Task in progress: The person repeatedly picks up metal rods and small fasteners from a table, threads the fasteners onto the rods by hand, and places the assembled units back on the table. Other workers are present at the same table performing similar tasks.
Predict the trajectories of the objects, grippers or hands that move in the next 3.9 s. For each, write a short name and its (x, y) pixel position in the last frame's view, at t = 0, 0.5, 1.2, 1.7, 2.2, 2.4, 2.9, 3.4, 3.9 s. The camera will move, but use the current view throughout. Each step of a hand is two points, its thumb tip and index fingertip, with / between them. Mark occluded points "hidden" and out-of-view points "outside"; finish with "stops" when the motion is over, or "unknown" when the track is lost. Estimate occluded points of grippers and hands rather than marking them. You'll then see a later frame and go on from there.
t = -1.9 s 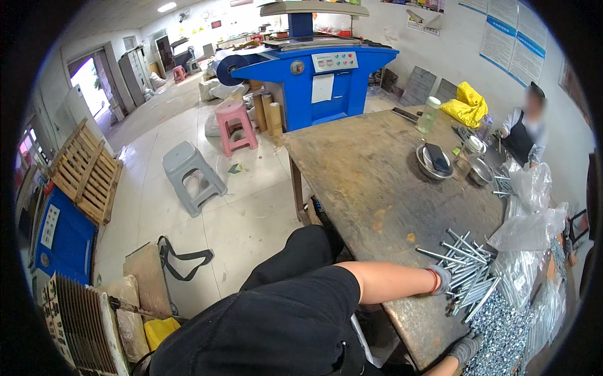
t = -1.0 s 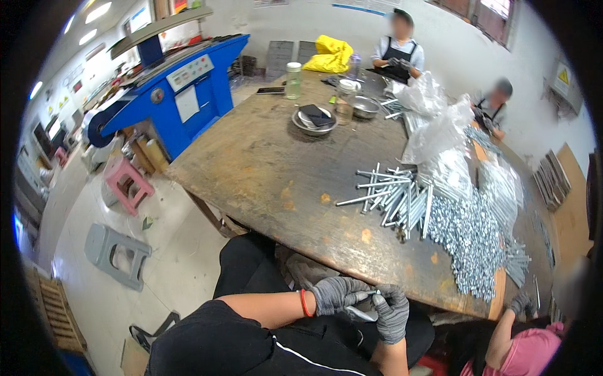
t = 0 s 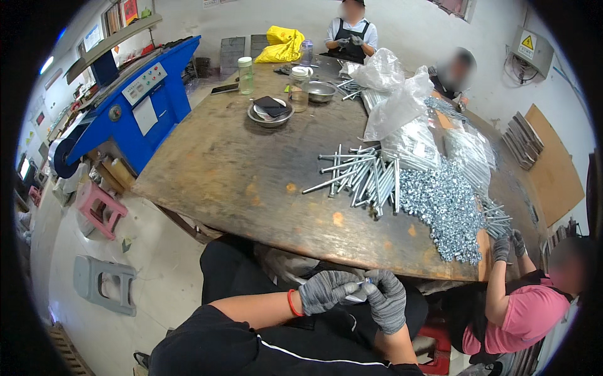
long silver bolt: (347, 286) (349, 285) (338, 311) (341, 276) (332, 290) (330, 291) (339, 277) (336, 272) (339, 288)
small silver hex nut: (367, 280) (366, 283) (351, 308) (359, 271) (345, 283) (393, 239) hidden hidden hidden
small silver hex nut: hidden hidden hidden hidden hidden hidden hidden (414, 238) (356, 285)
left hand: (353, 291)/(360, 286) (352, 293)/(353, 297) (335, 304)/(337, 319) (348, 281)/(355, 271) (337, 283)/(337, 293) (338, 287)/(335, 299) (346, 274)/(344, 283) (342, 272)/(343, 276) (340, 291)/(344, 288)
right hand: (364, 286)/(366, 278) (364, 291)/(360, 285) (355, 313)/(345, 303) (359, 275)/(359, 267) (353, 279)/(354, 272) (387, 241)/(389, 239) (423, 219)/(424, 219) (408, 240)/(411, 238) (354, 291)/(355, 281)

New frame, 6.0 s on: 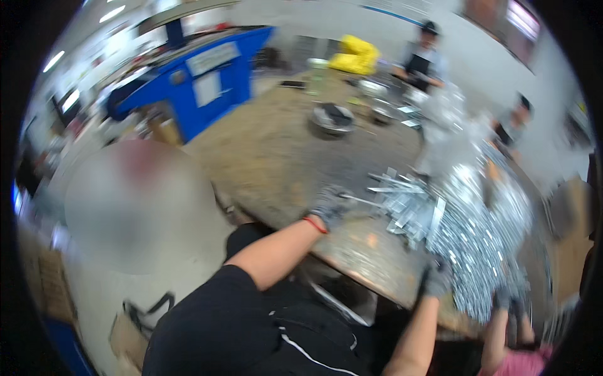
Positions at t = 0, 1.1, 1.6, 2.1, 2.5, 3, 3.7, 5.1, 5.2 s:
long silver bolt: (358, 199) hidden (337, 295) (329, 293) (333, 257) (346, 298) (357, 301) (333, 304) (328, 302)
small silver hex nut: hidden hidden hidden hidden (361, 239) hidden hidden (358, 313) (355, 315)
left hand: (354, 202)/(350, 200) (344, 292)/(348, 289) (353, 298)/(356, 298) (357, 301)/(361, 296) (351, 257)/(355, 258) (362, 298)/(360, 302) (369, 301)/(371, 301) (346, 317)/(351, 314) (345, 316)/(351, 314)
right hand: (433, 262)/(437, 261) (369, 284)/(368, 278) (368, 296)/(371, 288) (375, 291)/(378, 285) (366, 295)/(353, 263) (373, 289)/(370, 284) (383, 294)/(379, 283) (352, 314)/(357, 311) (352, 315)/(356, 313)

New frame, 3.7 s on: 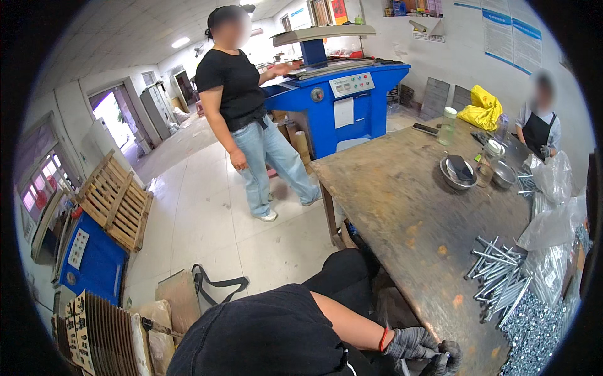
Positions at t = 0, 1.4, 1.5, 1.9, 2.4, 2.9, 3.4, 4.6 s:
long silver bolt: (422, 352) (398, 347) (394, 343) (398, 334) hidden hidden hidden hidden
long silver bolt: hidden hidden hidden hidden hidden hidden (462, 286) (405, 354)
left hand: (432, 356)/(432, 357) (403, 363)/(407, 363) (403, 362)/(408, 363) (405, 356)/(408, 351) (410, 366)/(415, 365) (495, 298)/(498, 296) (469, 294)/(480, 285) (414, 358)/(405, 360)
right hand: (448, 353)/(449, 343) (409, 363)/(414, 362) (409, 364)/(412, 364) (413, 356)/(419, 354) (482, 351)/(493, 346) (490, 335)/(495, 337) (477, 345)/(484, 341) (417, 361)/(422, 362)

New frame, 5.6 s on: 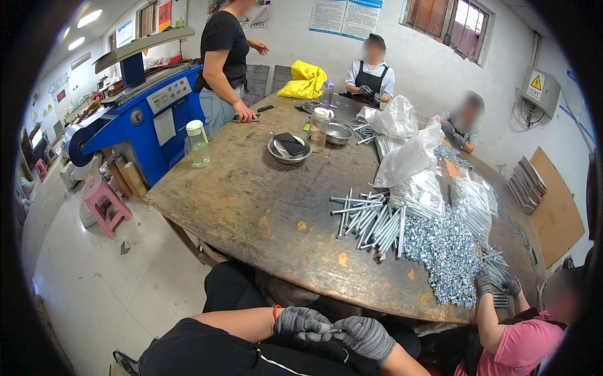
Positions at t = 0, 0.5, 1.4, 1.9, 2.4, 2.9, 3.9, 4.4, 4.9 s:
long silver bolt: (322, 331) (319, 335) (345, 320) (316, 331) (313, 314) (328, 311) (312, 285) (331, 315) hidden
small silver hex nut: hidden hidden (365, 315) (392, 280) (401, 282) stops
small silver hex nut: hidden hidden hidden hidden hidden (372, 297) (332, 268) (359, 320) hidden
left hand: (326, 330)/(332, 337) (326, 331)/(333, 342) (349, 321)/(356, 315) (337, 315)/(335, 326) (329, 299)/(331, 309) (345, 306)/(347, 310) (332, 293)/(337, 281) (348, 324)/(352, 314) (300, 337)/(299, 336)
right hand: (337, 338)/(333, 326) (331, 342)/(330, 333) (358, 318)/(361, 310) (389, 282)/(394, 279) (413, 261)/(420, 261) (373, 297)/(375, 292) (339, 328)/(340, 300) (359, 324)/(360, 319) (346, 312)/(353, 315)

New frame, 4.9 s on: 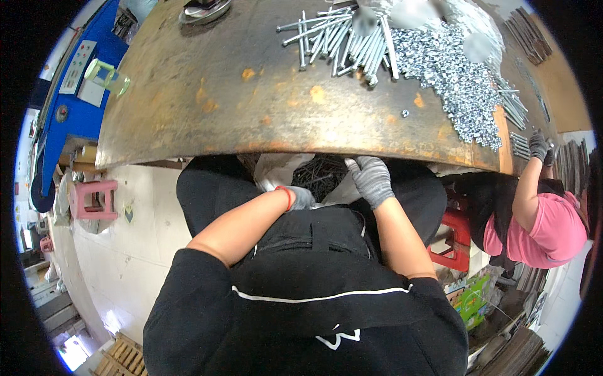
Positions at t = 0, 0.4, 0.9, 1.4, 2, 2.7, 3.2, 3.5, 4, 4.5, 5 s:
small silver hex nut: (405, 114) (405, 114) (414, 111) (409, 121) (356, 181) (380, 187) (372, 183) (349, 181) (394, 113) hidden hidden
long silver bolt: hidden hidden (351, 74) (315, 133) (320, 186) (334, 189) (332, 188) (318, 187) (309, 198) (313, 174) (316, 166)
left hand: (306, 208)/(305, 207) (357, 151)/(356, 148) (354, 75)/(356, 79) (317, 143)/(329, 131) (326, 190)/(331, 188) (342, 195)/(339, 191) (339, 191)/(338, 181) (330, 186)/(328, 180) (312, 192)/(322, 202) (321, 165)/(330, 168) (326, 166)/(334, 167)
right hand: (346, 164)/(356, 166) (402, 122)/(416, 118) (402, 116)/(409, 112) (395, 124)/(396, 123) (368, 178)/(366, 169) (381, 179)/(387, 182) (376, 165)/(386, 178) (358, 168)/(369, 173) (388, 117)/(394, 114) (413, 85)/(425, 89) (373, 132)/(372, 125)

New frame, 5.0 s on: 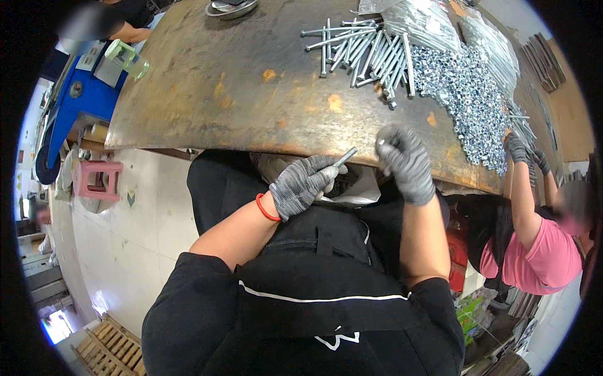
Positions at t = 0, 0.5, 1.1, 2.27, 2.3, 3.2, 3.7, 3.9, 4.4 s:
long silver bolt: (327, 171) (332, 201) (338, 200) hidden hidden hidden hidden hidden hidden
small silver hex nut: (381, 142) (371, 187) (377, 181) hidden hidden hidden hidden hidden hidden
long silver bolt: hidden hidden hidden hidden hidden (311, 84) (331, 186) (334, 198) (339, 196)
small silver hex nut: hidden hidden hidden hidden hidden (432, 122) (366, 178) (369, 192) hidden
left hand: (337, 172)/(344, 174) (339, 200)/(342, 211) (346, 200)/(353, 197) (335, 53)/(327, 41) (334, 50)/(327, 40) (322, 89)/(325, 72) (344, 190)/(348, 186) (347, 202)/(348, 200) (355, 200)/(352, 192)
right hand: (385, 144)/(384, 137) (369, 196)/(365, 181) (400, 179)/(358, 155) (436, 103)/(444, 103) (437, 102)/(444, 103) (427, 124)/(430, 119) (364, 187)/(365, 177) (366, 199)/(366, 189) (370, 185)/(375, 196)

